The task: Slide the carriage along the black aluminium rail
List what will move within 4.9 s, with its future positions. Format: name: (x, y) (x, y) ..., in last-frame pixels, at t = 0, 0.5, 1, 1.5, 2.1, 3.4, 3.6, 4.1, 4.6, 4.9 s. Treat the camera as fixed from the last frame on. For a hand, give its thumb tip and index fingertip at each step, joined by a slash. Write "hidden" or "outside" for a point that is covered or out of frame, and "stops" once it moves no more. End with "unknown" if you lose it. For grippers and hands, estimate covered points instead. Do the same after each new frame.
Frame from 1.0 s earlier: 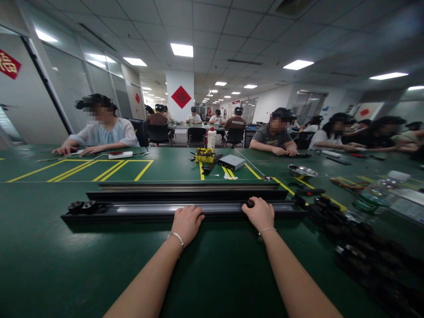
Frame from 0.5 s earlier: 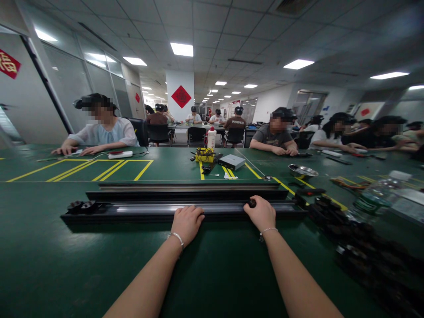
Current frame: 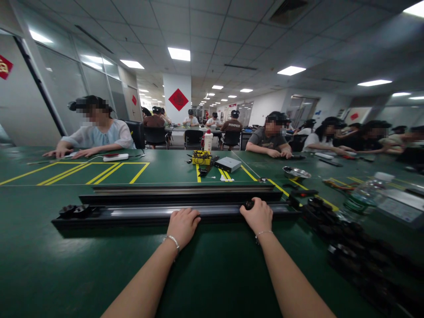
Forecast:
right hand: (245, 207)/(253, 202) (248, 207)/(251, 204) (248, 206)/(251, 204) (249, 206)/(251, 204) (252, 206)/(253, 201) stops

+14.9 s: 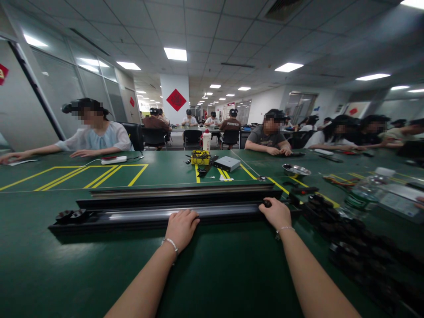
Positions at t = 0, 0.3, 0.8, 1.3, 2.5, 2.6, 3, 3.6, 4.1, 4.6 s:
small black carriage: (267, 203) (267, 203) (269, 202) (270, 203) (272, 204) (272, 204) stops
right hand: (262, 205)/(264, 202) (263, 205)/(264, 201) (264, 204)/(265, 199) (265, 204)/(267, 199) (267, 204)/(268, 202) (267, 204)/(268, 201) (267, 205)/(269, 200) (269, 204)/(271, 198) (270, 204)/(272, 198) (270, 205)/(274, 200)

